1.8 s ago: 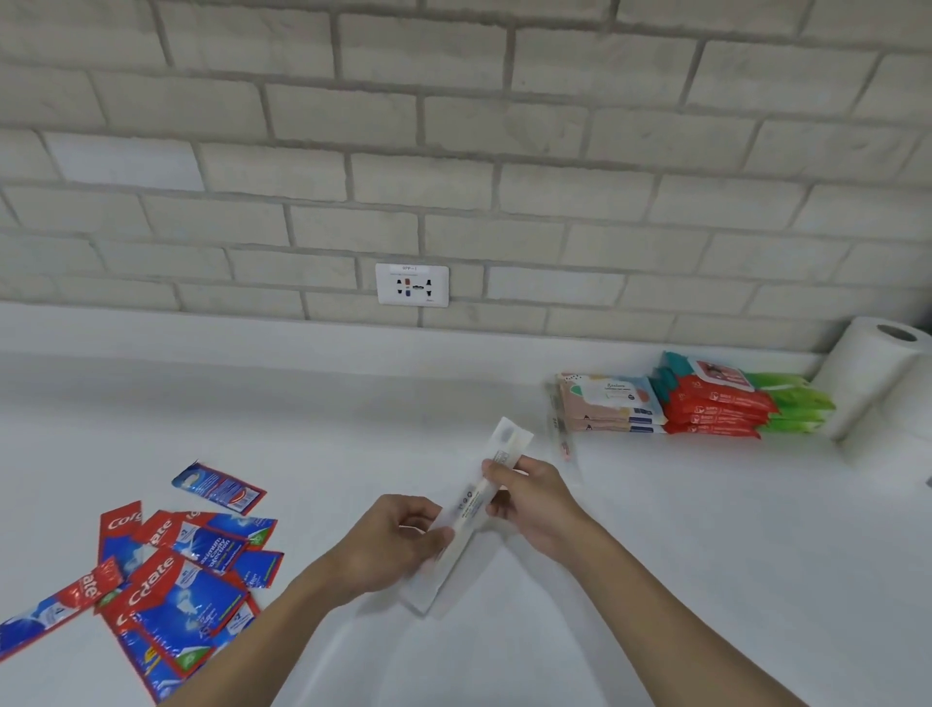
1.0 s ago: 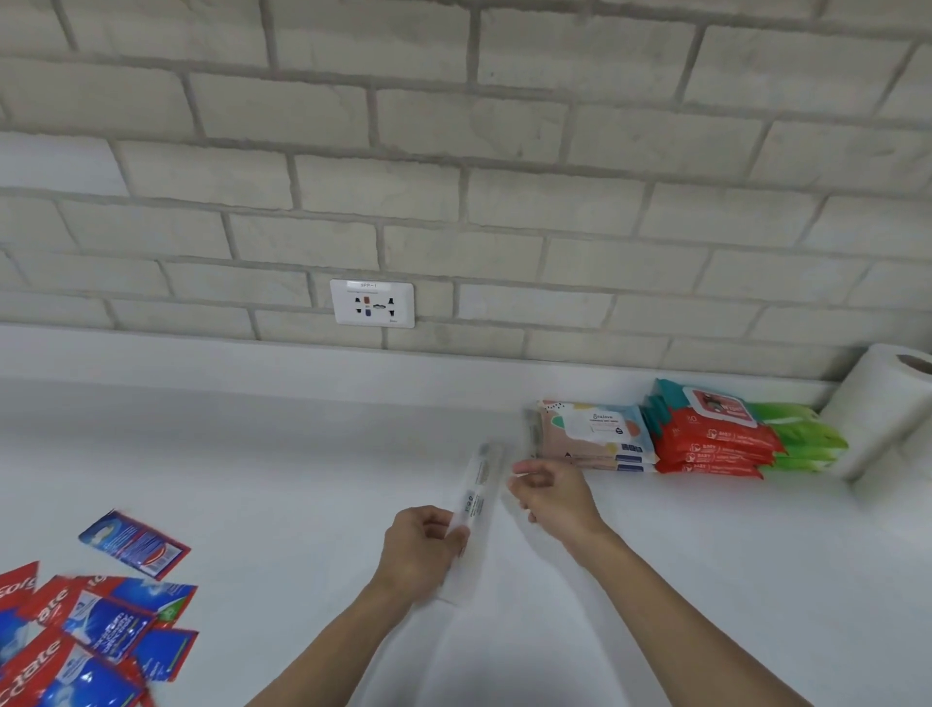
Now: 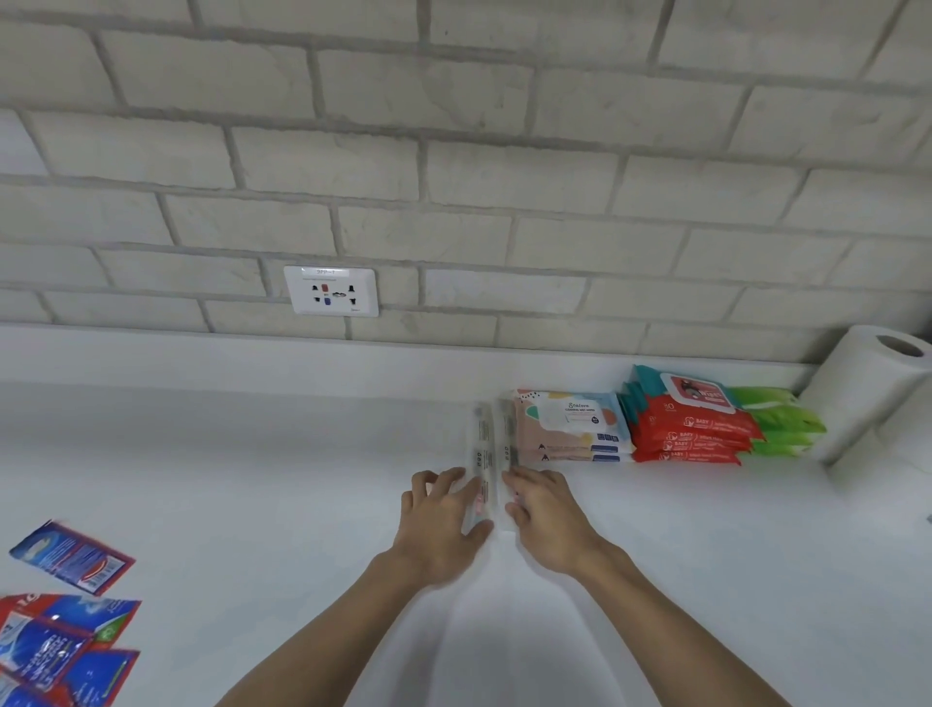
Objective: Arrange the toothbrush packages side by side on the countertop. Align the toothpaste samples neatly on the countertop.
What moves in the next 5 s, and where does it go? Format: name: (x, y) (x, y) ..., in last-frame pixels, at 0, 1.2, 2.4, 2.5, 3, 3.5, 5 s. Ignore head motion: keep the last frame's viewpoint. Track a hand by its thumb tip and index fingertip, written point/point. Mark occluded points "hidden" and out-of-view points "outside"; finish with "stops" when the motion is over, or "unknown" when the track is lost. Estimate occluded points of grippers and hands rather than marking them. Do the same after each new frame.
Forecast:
red and blue toothpaste sachet: (32, 646) (32, 646) (32, 646) (32, 646) (32, 646) (35, 639) (176, 555)
left hand: (490, 515)/(485, 478) (443, 526)/(434, 477) (103, 611)/(123, 563) (87, 602)/(107, 557) (31, 579)/(57, 534) (42, 566)/(68, 514) (161, 536)/(165, 541)
right hand: (510, 498)/(498, 474) (456, 516)/(444, 492) (116, 610)/(125, 581) (98, 612)/(106, 584) (46, 609)/(75, 563) (51, 589)/(101, 554) (234, 533)/(231, 532)

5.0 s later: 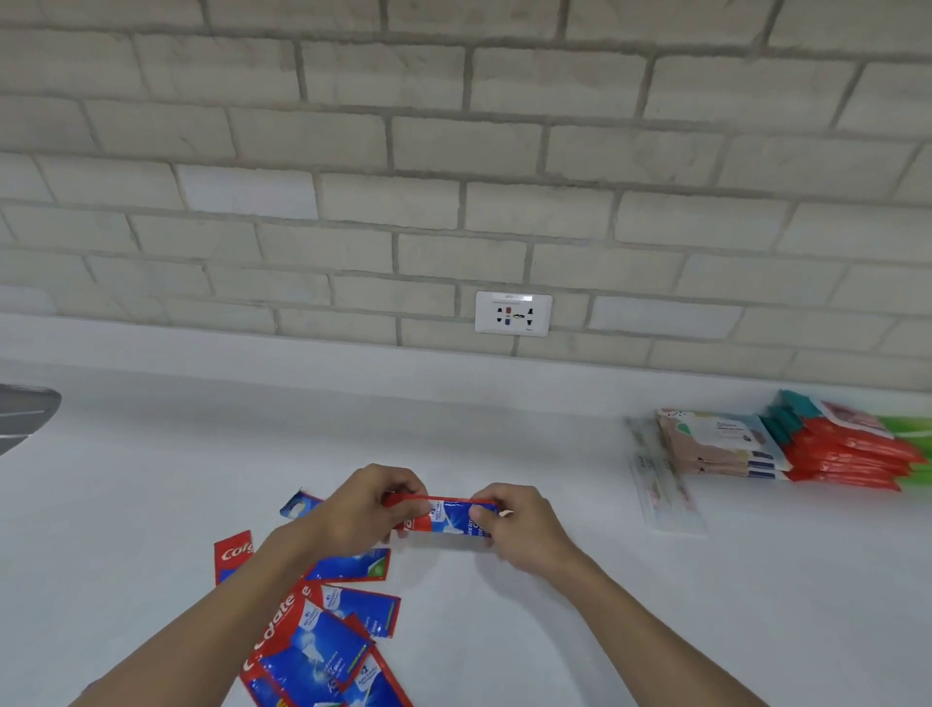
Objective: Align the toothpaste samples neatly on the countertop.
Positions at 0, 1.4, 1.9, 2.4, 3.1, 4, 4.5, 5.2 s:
red and blue toothpaste sachet: (444, 516) (579, 427) stops
left hand: (430, 500)/(427, 506) (559, 430)/(555, 412) (560, 418)/(563, 414) (559, 418)/(560, 414) (558, 417)/(559, 409) (473, 491)/(475, 477) (344, 545)/(341, 521) (346, 561)/(334, 532)
right hand: (475, 505)/(467, 505) (605, 432)/(600, 424) (607, 420)/(604, 416) (608, 424)/(606, 417) (605, 420)/(602, 414) (499, 480)/(490, 476) (377, 549)/(380, 529) (378, 563)/(387, 531)

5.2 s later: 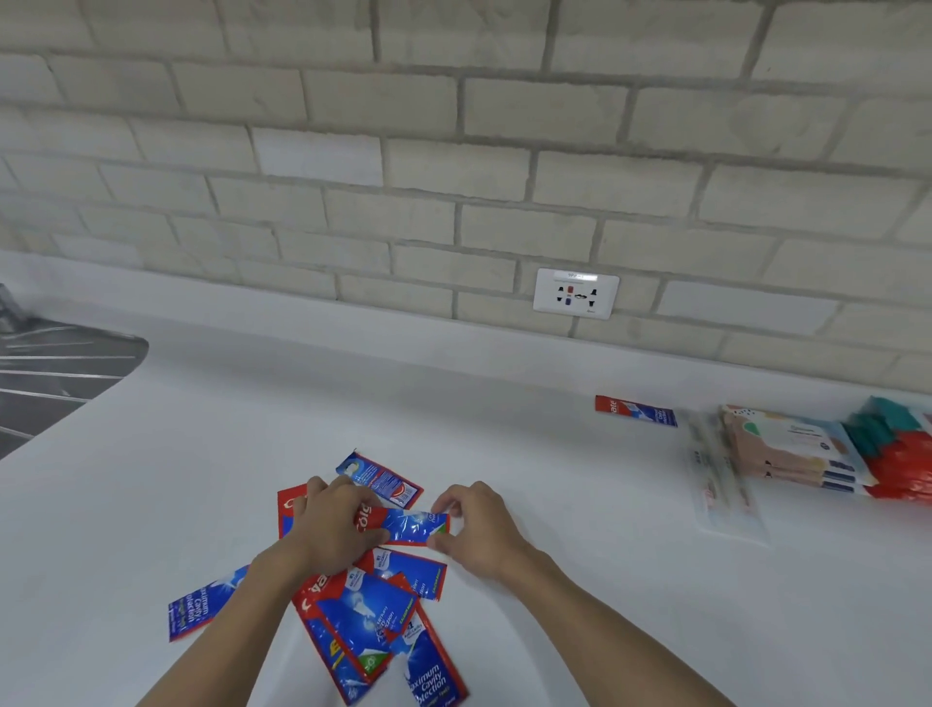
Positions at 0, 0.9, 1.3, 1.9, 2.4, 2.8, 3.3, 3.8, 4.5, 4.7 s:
red and blue toothpaste sachet: (402, 526) (543, 457) (608, 438) (634, 437) (637, 434) stops
left hand: (393, 524)/(383, 495) (504, 462)/(509, 455) (571, 446)/(562, 426) (604, 444)/(593, 421) (602, 430)/(603, 423) (608, 421)/(608, 415) (611, 422)/(608, 413) (595, 440)/(599, 428) (449, 513)/(470, 505) (397, 527)/(412, 516)
right hand: (423, 530)/(433, 500) (572, 463)/(568, 465) (633, 445)/(644, 441) (659, 442)/(657, 429) (669, 438)/(661, 427) (667, 429)/(664, 419) (671, 427)/(666, 421) (653, 437)/(643, 426) (501, 535)/(490, 522) (436, 580)/(438, 547)

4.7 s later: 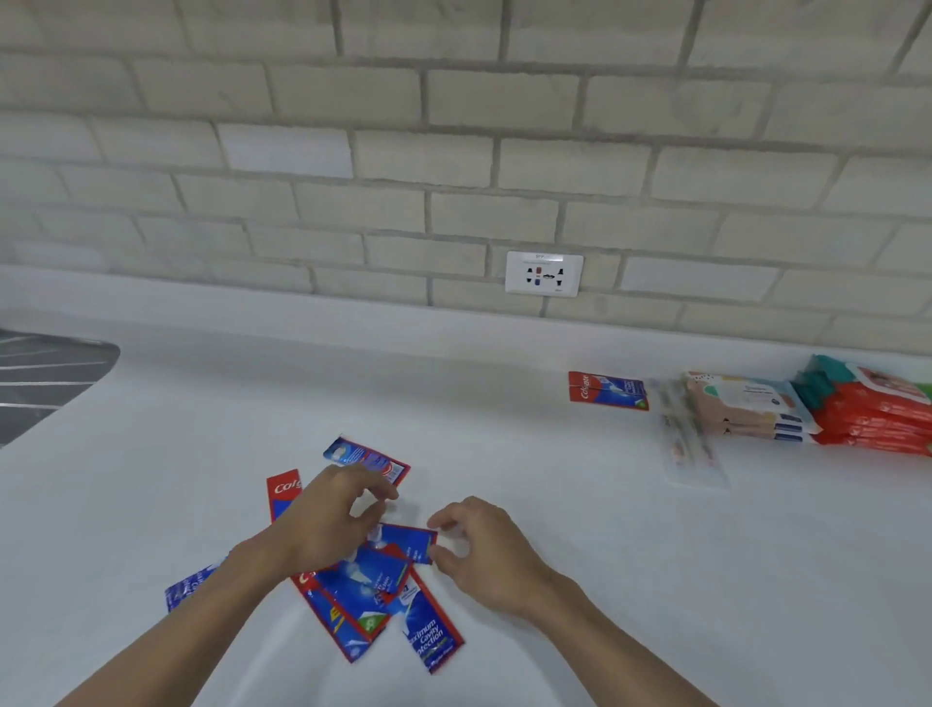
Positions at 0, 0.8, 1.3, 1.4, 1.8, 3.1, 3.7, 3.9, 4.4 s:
red and blue toothpaste sachet: (400, 541) (401, 530) (423, 498) (435, 488) (499, 460) (601, 421) (606, 416) stops
left hand: (387, 498)/(400, 487) (377, 513)/(378, 491) (398, 483)/(400, 477) (408, 473)/(408, 473) (455, 450)/(463, 440) (575, 414)/(573, 414) (580, 409)/(578, 408) (576, 407)/(568, 401) (524, 437)/(533, 426)
right hand: (427, 542)/(427, 514) (418, 547)/(428, 516) (454, 500)/(456, 498) (465, 490)/(469, 488) (534, 463)/(537, 460) (632, 435)/(635, 427) (640, 414)/(634, 410) (639, 407)/(632, 399) (565, 441)/(553, 429)

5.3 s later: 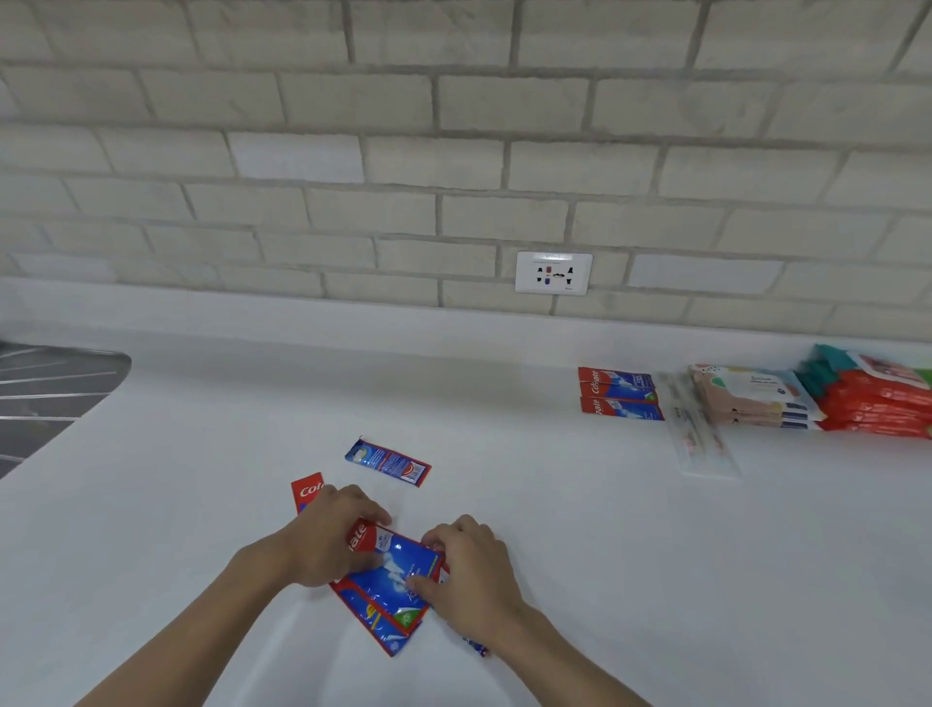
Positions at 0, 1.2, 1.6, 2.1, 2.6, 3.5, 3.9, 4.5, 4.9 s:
red and blue toothpaste sachet: (400, 552) (572, 452) (615, 429) (622, 431) stops
red and blue toothpaste sachet: (472, 637) (472, 637) (472, 637) (472, 637) (472, 637) (472, 637) (472, 637) (472, 637) (460, 591)
left hand: (389, 553)/(395, 512) (536, 457)/(536, 442) (583, 438)/(567, 415) (598, 430)/(582, 422) (603, 421)/(581, 400) (606, 426)/(598, 406) (543, 472)/(558, 466) (455, 546)/(460, 533) (473, 592)/(457, 540)
right hand: (403, 571)/(421, 530) (607, 458)/(615, 457) (645, 436)/(651, 422) (650, 435)/(647, 422) (653, 455)/(654, 440) (631, 438)/(622, 425) (578, 481)/(563, 474) (468, 558)/(465, 521) (465, 571)/(459, 529)

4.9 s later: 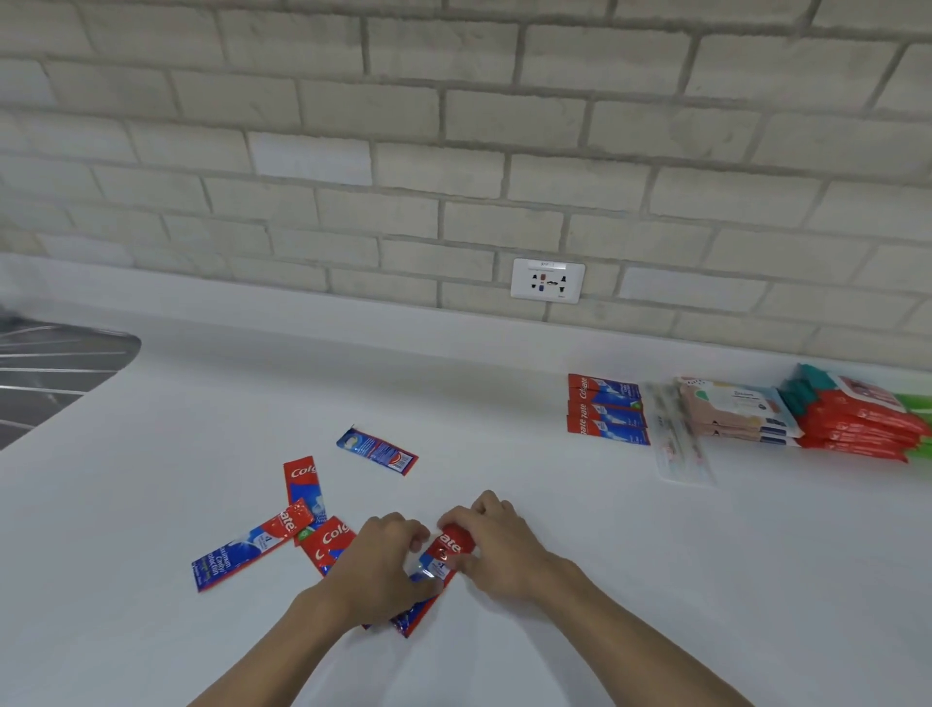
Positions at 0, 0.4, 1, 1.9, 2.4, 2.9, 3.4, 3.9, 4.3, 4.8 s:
red and blue toothpaste sachet: (434, 571) (453, 547) (515, 503) (598, 451) (605, 448) stops
red and blue toothpaste sachet: (336, 541) (336, 541) (336, 541) (336, 541) (336, 541) (336, 541) (336, 541) (336, 541) (336, 541) (366, 540)
left hand: (446, 574)/(435, 526) (443, 547)/(441, 531) (492, 492)/(492, 485) (572, 457)/(556, 437) (583, 446)/(569, 434) (588, 444)/(571, 430) (570, 448)/(556, 429) (442, 486)/(446, 466) (350, 506)/(362, 486) (354, 525)/(353, 491)
right hand: (440, 555)/(438, 516) (469, 536)/(482, 522) (547, 489)/(552, 487) (640, 459)/(634, 450) (622, 458)/(618, 438) (626, 458)/(621, 437) (607, 458)/(603, 446) (475, 495)/(463, 492) (364, 550)/(375, 520) (361, 552)/(377, 512)

